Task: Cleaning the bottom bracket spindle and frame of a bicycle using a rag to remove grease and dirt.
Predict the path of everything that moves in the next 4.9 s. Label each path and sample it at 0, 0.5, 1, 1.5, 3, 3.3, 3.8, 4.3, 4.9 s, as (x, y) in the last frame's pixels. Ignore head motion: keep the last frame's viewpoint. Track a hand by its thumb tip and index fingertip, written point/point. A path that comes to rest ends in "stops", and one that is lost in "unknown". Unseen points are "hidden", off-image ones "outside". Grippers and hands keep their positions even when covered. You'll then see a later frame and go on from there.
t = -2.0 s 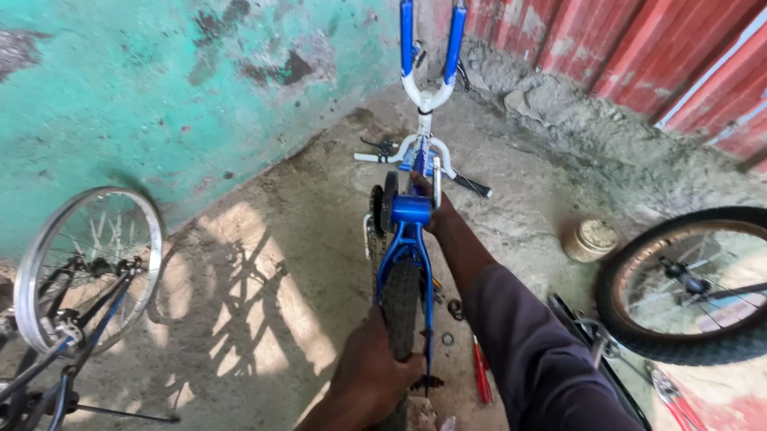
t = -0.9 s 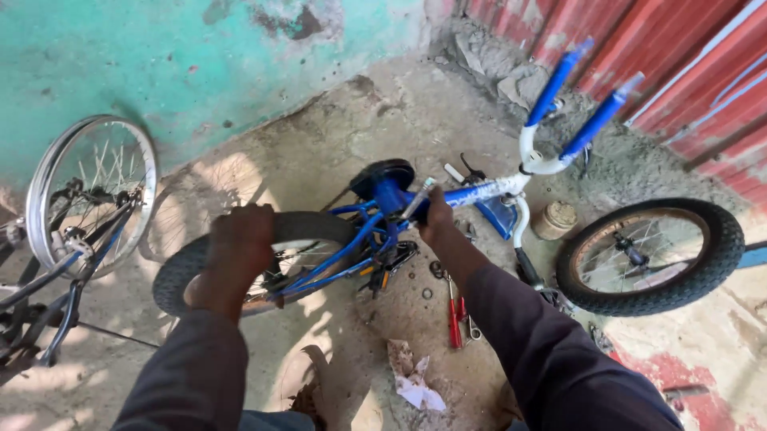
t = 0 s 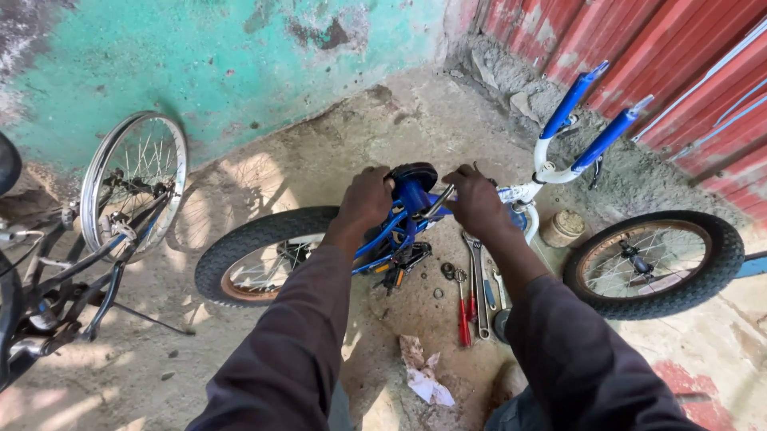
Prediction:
left hand: (389, 179)/(387, 169) (393, 173)/(388, 166) (371, 158)/(371, 162) (394, 176)/(388, 175) (409, 164)/(409, 165) (410, 161)/(408, 165) (421, 167)/(419, 167) (418, 167)/(418, 169) (395, 178)/(382, 179)
right hand: (448, 207)/(445, 182) (433, 207)/(442, 192) (432, 209)/(441, 196) (433, 207)/(442, 191) (432, 197)/(436, 195) stops

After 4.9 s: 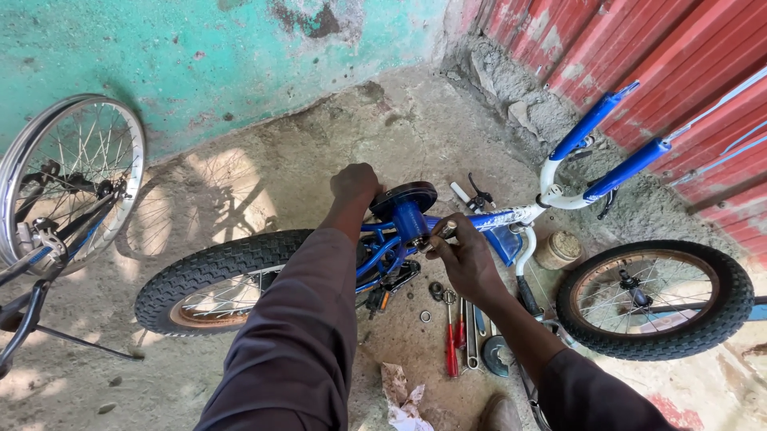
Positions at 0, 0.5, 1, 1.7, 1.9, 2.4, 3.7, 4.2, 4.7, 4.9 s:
chrome one-piece crank with black sprocket: (413, 225) (409, 221) (401, 194) (397, 174) (400, 173) (403, 187) (339, 156) (282, 107) (407, 240) (425, 273)
left hand: (381, 188)/(366, 188) (406, 182)/(385, 190) (401, 144)/(398, 167) (399, 137)/(394, 151) (395, 129)/(390, 150) (394, 156)/(376, 167) (298, 152)/(295, 149) (200, 94)/(215, 96) (289, 213)/(319, 228) (298, 217)/(337, 232)
right hand: (433, 235)/(431, 233) (446, 231)/(446, 228) (441, 232)/(437, 232) (433, 236)/(424, 237) (439, 233)/(428, 234) (446, 239)/(436, 240) (410, 255)/(411, 253) (437, 231)/(433, 225) (656, 274)/(530, 226) (540, 281)/(523, 254)

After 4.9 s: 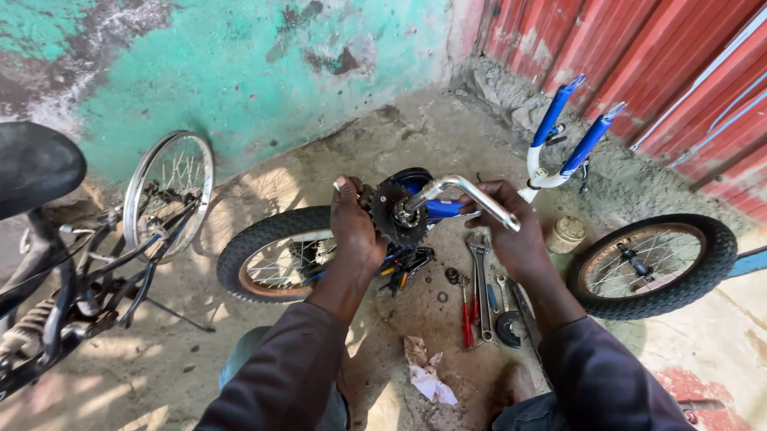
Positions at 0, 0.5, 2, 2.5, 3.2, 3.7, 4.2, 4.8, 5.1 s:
chrome one-piece crank with black sprocket: (413, 204) (396, 196) (398, 240) (397, 238) (376, 209) (348, 185) (377, 204) (403, 220) (402, 218)
small dark bearing ring: hidden (464, 194) hidden hidden (408, 215) (409, 214) hidden hidden hidden
left hand: (335, 177)/(359, 185) (314, 161)/(336, 174) (391, 181)/(400, 200) (387, 179)/(395, 198) (332, 157)/(341, 172) (281, 151)/(298, 163) (336, 165)/(345, 176) (399, 191)/(395, 200) (396, 193)/(392, 201)
right hand: (482, 196)/(473, 185) (490, 197)/(481, 190) (407, 239)/(406, 240) (411, 244)/(411, 232) (425, 228)/(421, 206) (427, 226)/(428, 208) (459, 279)/(459, 280) (446, 318)/(454, 315) (443, 312)/(454, 306)

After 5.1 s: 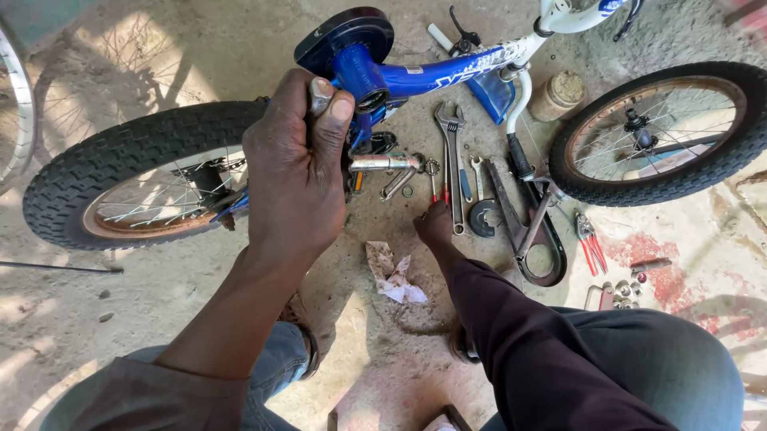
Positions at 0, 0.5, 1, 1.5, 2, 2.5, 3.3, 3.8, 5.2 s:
chrome one-piece crank with black sprocket: (369, 163) (365, 159) (359, 141) (357, 160) (366, 194) (394, 253) (378, 198) (388, 224) (362, 222)
stained white rag: (393, 274) (393, 274) (377, 261) (611, 115) (442, 142) (398, 177) (406, 169) (395, 185) (459, 186)
small dark bearing ring: hidden (418, 181) (417, 245) stops
left hand: (348, 99)/(341, 119) (339, 94)/(337, 111) (324, 60)/(320, 89) (219, 16)/(274, 61) (311, 43)/(354, 97) (421, 139)/(425, 184) outside/(295, 89) (364, 54)/(399, 150) (296, 31)/(344, 146)
right hand: (421, 216)/(434, 207) (414, 199)/(428, 195) (384, 271)/(386, 260) outside/(639, 86) (414, 211)/(407, 162) (402, 247)/(412, 202) (443, 261)/(444, 216) (424, 239)/(408, 219) (384, 285)/(390, 232)

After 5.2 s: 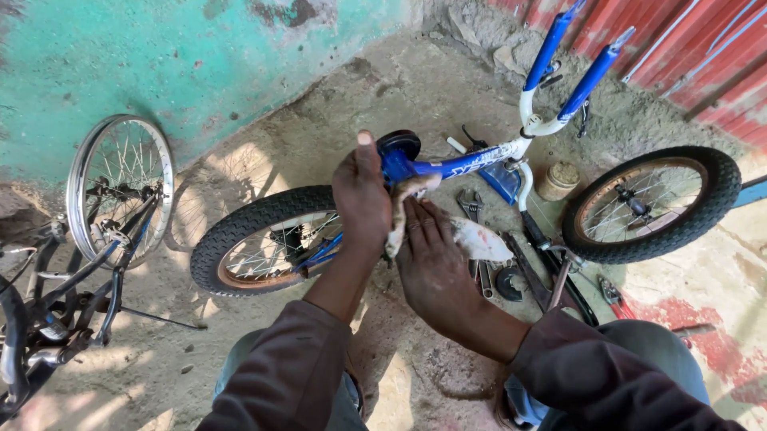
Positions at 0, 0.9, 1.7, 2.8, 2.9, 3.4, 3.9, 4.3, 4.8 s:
chrome one-piece crank with black sprocket: (393, 215) (392, 212) (419, 206) (382, 217) (383, 217) (386, 218) (401, 221) (400, 211) (389, 193)
stained white rag: (455, 227) (429, 204) hidden (454, 203) (453, 206) (455, 199) (468, 173) (401, 183) (390, 236)
left hand: (368, 140)/(385, 182) (377, 126)/(399, 164) (440, 165)/(427, 199) (296, 124)/(325, 167) (295, 124)/(324, 167) (297, 122)/(325, 165) (334, 137)/(354, 171) (339, 140)/(353, 166) (311, 159)/(330, 173)
right hand: (405, 250)/(407, 225) (387, 253)/(409, 239) (399, 245)/(412, 243) (510, 148)/(470, 155) (528, 145)/(473, 150) (503, 150)/(462, 156) (482, 148)/(484, 122) (415, 215)/(389, 190) (413, 228)/(385, 212)

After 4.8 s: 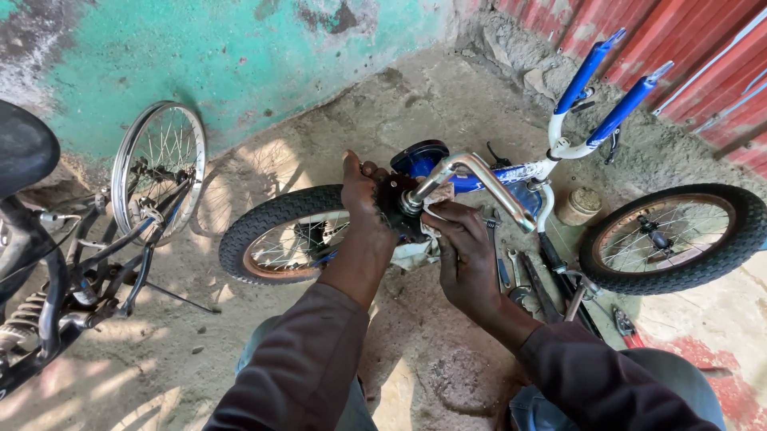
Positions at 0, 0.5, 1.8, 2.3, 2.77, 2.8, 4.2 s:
chrome one-piece crank with black sprocket: (418, 198) (421, 192) (416, 190) (424, 193) (429, 201) (429, 201) (453, 200)
stained white rag: (424, 237) (428, 237) (461, 229) (430, 250) (430, 262) (429, 262) (449, 260)
left hand: (345, 159)/(363, 173) (346, 150)/(362, 167) (335, 143)/(359, 163) (347, 144)/(370, 161) (357, 146)/(379, 164) (357, 145)/(380, 164) (436, 161)/(437, 202)
right hand: (447, 231)/(421, 214) (454, 225)/(432, 215) (476, 210)/(468, 195) (442, 222)/(430, 210) (447, 228)/(425, 226) (444, 229)/(425, 227) (448, 193)/(453, 197)

